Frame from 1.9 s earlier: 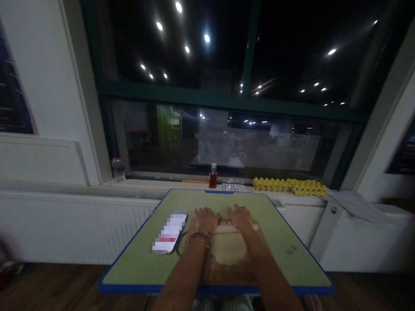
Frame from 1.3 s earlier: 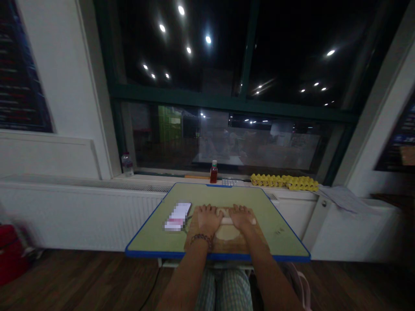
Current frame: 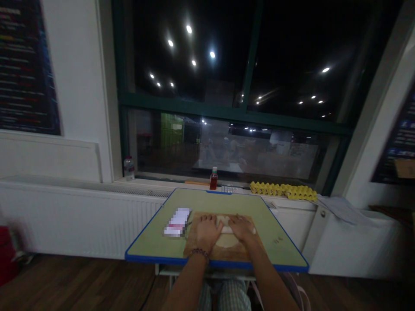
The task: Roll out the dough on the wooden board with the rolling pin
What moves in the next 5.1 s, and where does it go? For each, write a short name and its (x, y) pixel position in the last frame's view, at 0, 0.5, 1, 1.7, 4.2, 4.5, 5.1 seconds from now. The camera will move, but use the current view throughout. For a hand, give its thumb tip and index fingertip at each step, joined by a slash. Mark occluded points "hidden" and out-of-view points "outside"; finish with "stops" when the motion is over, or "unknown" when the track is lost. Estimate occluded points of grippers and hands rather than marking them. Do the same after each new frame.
pale wooden rolling pin: (227, 230) (227, 230) (227, 230) (227, 228) (227, 221) stops

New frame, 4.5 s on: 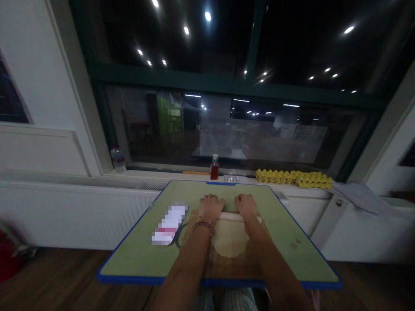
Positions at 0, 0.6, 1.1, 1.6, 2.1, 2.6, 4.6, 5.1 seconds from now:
left hand: (223, 200)/(218, 202) (221, 198)/(216, 200) (221, 198)/(216, 202) (221, 198)/(217, 203) (221, 198)/(217, 203) (221, 198)/(217, 204) (220, 214)/(220, 214) (221, 214)/(217, 216)
right hand: (239, 197)/(238, 200) (238, 196)/(237, 198) (238, 196)/(237, 198) (238, 196)/(237, 199) (238, 196)/(237, 199) (238, 196)/(237, 199) (237, 211)/(237, 211) (237, 217)/(234, 217)

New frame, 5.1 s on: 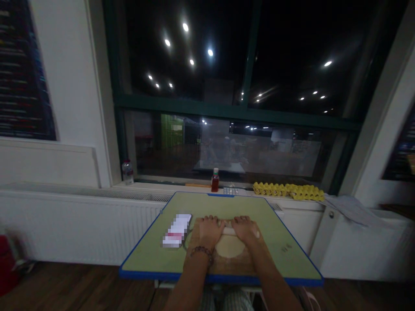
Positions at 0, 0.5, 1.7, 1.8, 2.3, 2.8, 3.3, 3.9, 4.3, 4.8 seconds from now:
pale wooden rolling pin: (229, 232) (230, 234) (229, 247) (229, 250) (228, 250) (229, 253) (229, 255) (229, 255) (228, 251) (230, 256)
left hand: (222, 221)/(218, 224) (222, 226)/(217, 222) (220, 248)/(219, 236) (219, 257)/(219, 241) (219, 262)/(217, 241) (219, 270)/(217, 247) (218, 271)/(217, 249) (219, 268)/(218, 247) (219, 262)/(218, 241) (219, 278)/(217, 251)
right hand: (236, 225)/(233, 225) (236, 229)/(232, 224) (241, 247)/(238, 234) (242, 254)/(239, 239) (241, 254)/(238, 240) (241, 264)/(238, 247) (242, 267)/(238, 248) (241, 262)/(238, 245) (241, 256)/(237, 241) (243, 271)/(238, 251)

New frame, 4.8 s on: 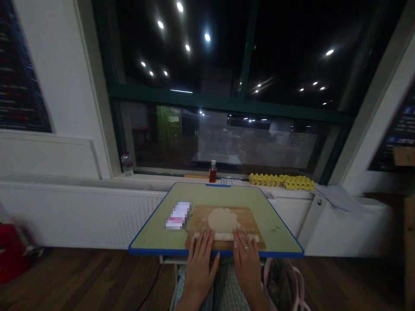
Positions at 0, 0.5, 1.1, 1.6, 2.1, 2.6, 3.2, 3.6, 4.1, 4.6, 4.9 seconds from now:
pale wooden rolling pin: (225, 237) (225, 235) (224, 227) (224, 229) (226, 230) (225, 228) (229, 230) (224, 224) (227, 226) (244, 217) (244, 217)
left hand: (216, 254)/(214, 233) (217, 248)/(215, 228) (217, 230)/(215, 218) (222, 236)/(220, 226) (227, 239)/(218, 225) (225, 232)/(217, 221) (223, 231)/(217, 219) (215, 214)/(212, 208) (215, 209)/(214, 200) (220, 242)/(223, 222) (225, 239)/(227, 221)
right hand: (236, 248)/(233, 232) (235, 242)/(232, 228) (234, 224)/(230, 216) (231, 215)/(226, 212) (235, 215)/(231, 210) (234, 215)/(231, 212) (236, 219)/(235, 212) (233, 213)/(231, 209) (234, 234)/(232, 225) (248, 223)/(250, 219) (249, 223)/(250, 219)

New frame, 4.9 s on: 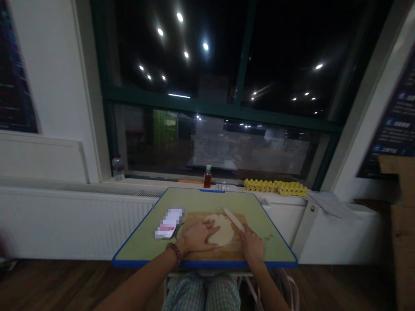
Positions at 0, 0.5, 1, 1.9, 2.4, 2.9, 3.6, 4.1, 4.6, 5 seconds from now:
pale wooden rolling pin: (238, 224) (237, 222) (235, 221) (236, 221) (229, 224) (229, 224) (224, 223) stops
left hand: (217, 248)/(220, 228) (222, 218)/(217, 213) (219, 216)/(222, 213) (217, 226)/(225, 222) (220, 232)/(225, 229) (215, 209)/(215, 205) (216, 215)/(215, 210) (212, 225)/(215, 215) (213, 216)/(214, 210) (214, 219)/(214, 213)
right hand: (243, 231)/(244, 226) (242, 230)/(242, 220) (242, 230)/(240, 221) (242, 231)/(240, 222) (236, 229)/(232, 220) (233, 220)/(232, 218) (237, 221)/(235, 215) (237, 226)/(234, 218) (235, 217)/(233, 211) (234, 220)/(234, 214)

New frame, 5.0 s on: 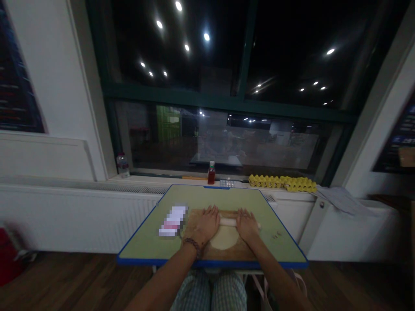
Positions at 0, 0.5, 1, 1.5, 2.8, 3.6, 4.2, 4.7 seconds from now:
pale wooden rolling pin: (230, 223) (229, 236) (228, 222) (236, 211) (236, 212) (236, 212) (239, 210) (223, 222)
flat round sheet of dough: (224, 235) (224, 235) (224, 235) (224, 235) (222, 233) (222, 230) (217, 230) (217, 233)
left hand: (218, 217)/(219, 212) (216, 243)/(216, 224) (209, 220)/(210, 207) (228, 269)/(228, 234) (224, 249)/(232, 236) (223, 240)/(226, 238) (221, 214)/(220, 217) (201, 198)/(203, 195)
right hand: (240, 218)/(239, 212) (243, 242)/(237, 229) (239, 227)/(235, 220) (243, 218)/(240, 214) (243, 218)/(241, 214) (242, 218)/(241, 214) (245, 216)/(243, 213) (232, 226)/(228, 221)

